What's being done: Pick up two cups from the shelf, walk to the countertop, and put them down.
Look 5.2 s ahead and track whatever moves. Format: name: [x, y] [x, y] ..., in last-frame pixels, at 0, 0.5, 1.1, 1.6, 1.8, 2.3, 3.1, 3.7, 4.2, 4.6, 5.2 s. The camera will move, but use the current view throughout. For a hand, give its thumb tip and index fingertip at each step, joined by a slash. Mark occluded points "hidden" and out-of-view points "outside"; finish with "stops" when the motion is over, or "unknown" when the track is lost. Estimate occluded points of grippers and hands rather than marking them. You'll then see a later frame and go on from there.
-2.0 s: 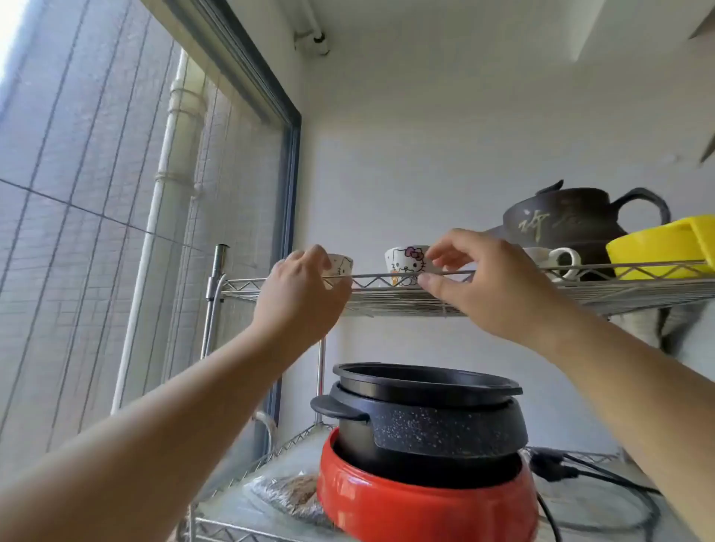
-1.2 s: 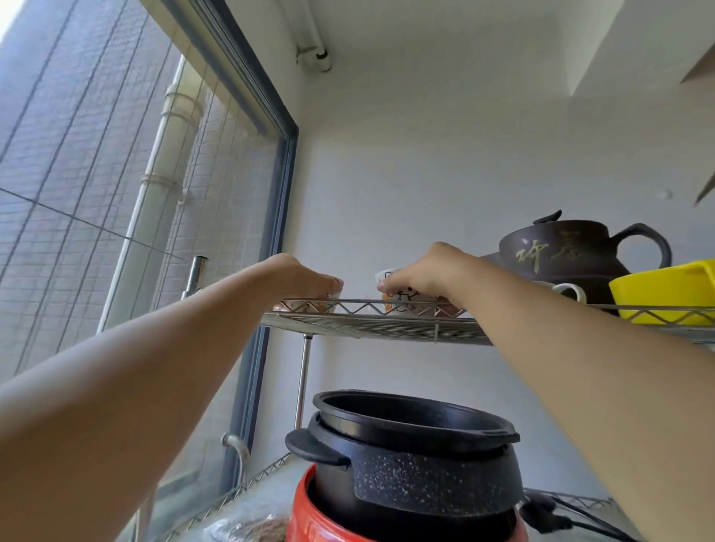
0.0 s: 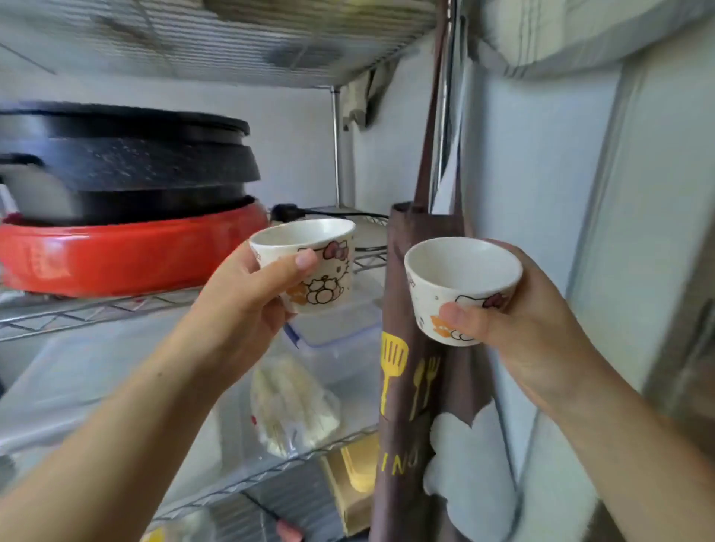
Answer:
white Hello Kitty cup without handle: [307, 264] [684, 462] outside outside outside outside outside hidden hidden hidden hidden
white Hello Kitty cup without handle: [461, 288] outside outside outside outside outside hidden hidden hidden hidden hidden
left hand: [328, 268]/[325, 231] outside/[665, 427] outside outside outside outside outside unknown
right hand: [440, 324]/[448, 253] outside outside outside outside unknown

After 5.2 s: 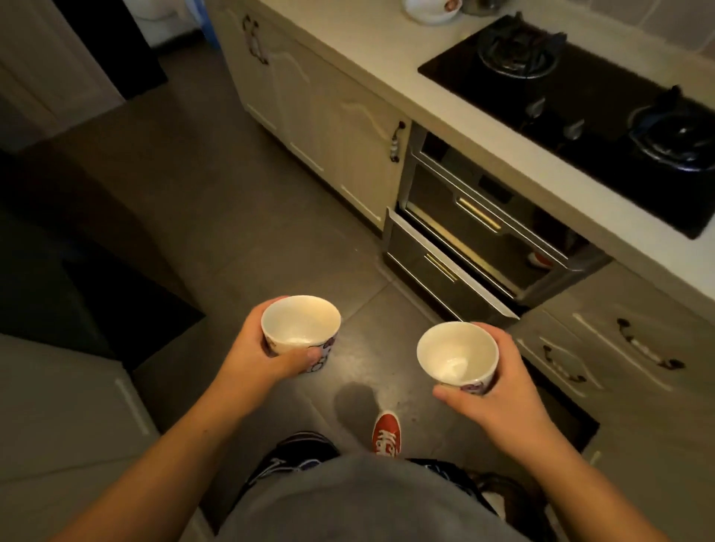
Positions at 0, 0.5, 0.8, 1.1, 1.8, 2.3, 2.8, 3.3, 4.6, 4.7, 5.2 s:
white Hello Kitty cup without handle: [302, 330] [186, 230] [179, 144] [206, 93] [119, 21] outside outside outside outside stops
white Hello Kitty cup without handle: [458, 358] [294, 185] [286, 128] [302, 93] outside outside outside outside outside outside outside
left hand: [317, 357]/[295, 300] [209, 236]/[176, 216] [191, 149]/[171, 131] [217, 93]/[195, 76] [131, 19]/[111, 14] outside outside outside outside outside outside
right hand: [435, 399]/[470, 327] [286, 217]/[294, 165] [279, 159]/[285, 109] [294, 119]/[302, 77] [178, 11]/outside outside outside outside outside outside outside

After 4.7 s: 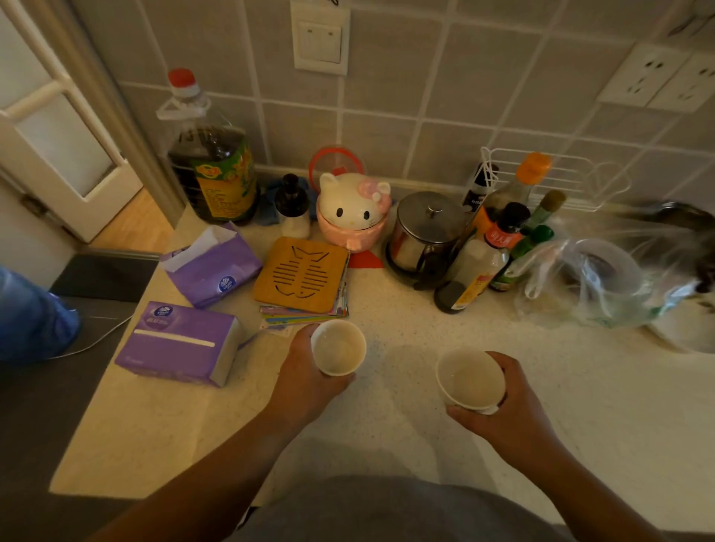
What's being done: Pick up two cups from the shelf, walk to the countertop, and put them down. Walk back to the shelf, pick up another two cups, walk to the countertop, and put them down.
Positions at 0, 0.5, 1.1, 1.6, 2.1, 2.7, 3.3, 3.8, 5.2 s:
white Hello Kitty cup without handle: [470, 381] [446, 366] [431, 356] [428, 353] [426, 351] [426, 351] [426, 351] hidden hidden
left hand: [359, 375]/[327, 324] [328, 404]/[290, 350] [326, 409]/[288, 356] [325, 414]/[284, 363] [325, 414]/[285, 366] outside outside outside outside
right hand: [444, 414]/[481, 353] [421, 395]/[456, 339] [411, 384]/[440, 333] [409, 383]/[437, 329] [416, 386]/[448, 328] outside outside outside outside

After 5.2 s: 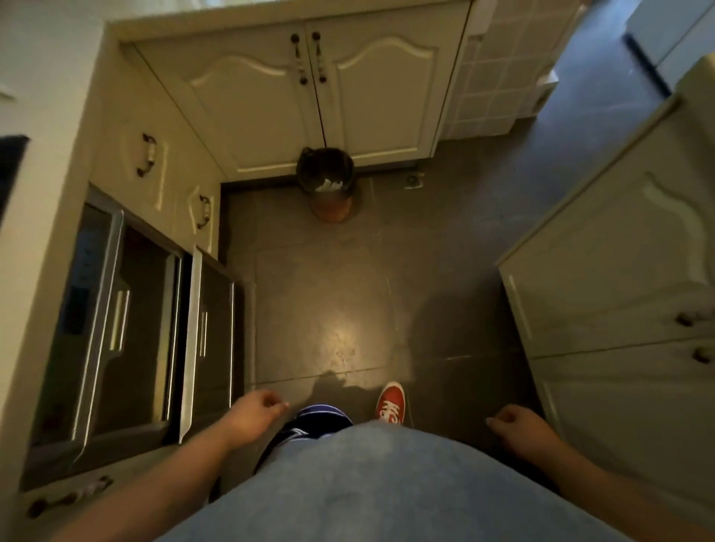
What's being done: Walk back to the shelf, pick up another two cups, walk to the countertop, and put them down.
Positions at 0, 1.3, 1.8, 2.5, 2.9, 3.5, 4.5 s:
left hand: [287, 406]/[285, 405] [424, 113]/[419, 117] [433, 73]/[423, 80] [606, 17]/[601, 19] outside/[617, 5] outside outside
right hand: [485, 424]/[494, 432] [532, 175]/[531, 186] [552, 82]/[551, 92] [656, 105]/[654, 112] outside outside outside

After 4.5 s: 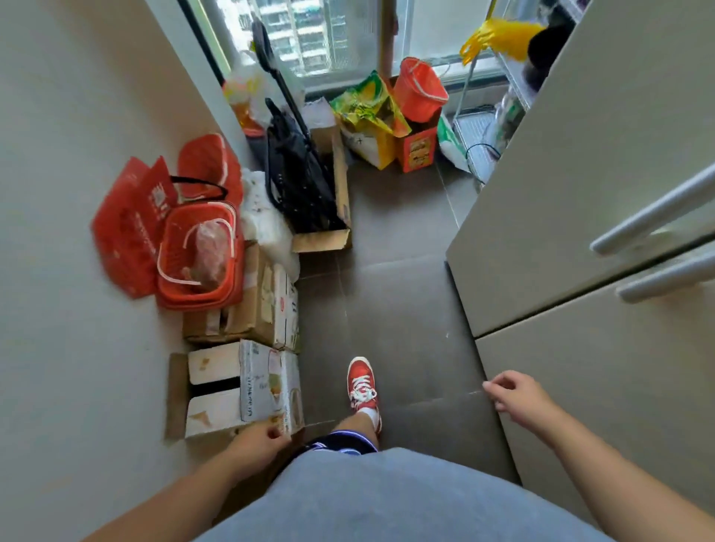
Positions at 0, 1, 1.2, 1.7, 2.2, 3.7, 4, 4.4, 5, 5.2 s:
left hand: [291, 439]/[289, 443] [389, 109]/[388, 114] [431, 35]/[431, 39] outside outside unknown
right hand: [484, 389]/[491, 398] [468, 137]/[471, 134] [473, 59]/[475, 57] outside outside unknown

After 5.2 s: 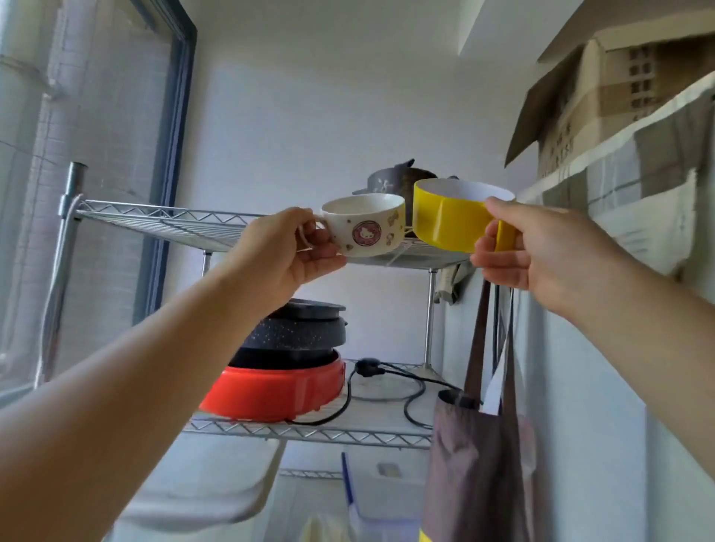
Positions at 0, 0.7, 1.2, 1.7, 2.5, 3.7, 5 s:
white mug with round red emblem: [364, 225] outside outside hidden hidden hidden hidden
yellow cartoon cup with handle: [459, 216] outside outside hidden hidden hidden hidden
left hand: [312, 216]/[313, 229] outside outside unknown
right hand: [482, 196]/[486, 223] outside unknown

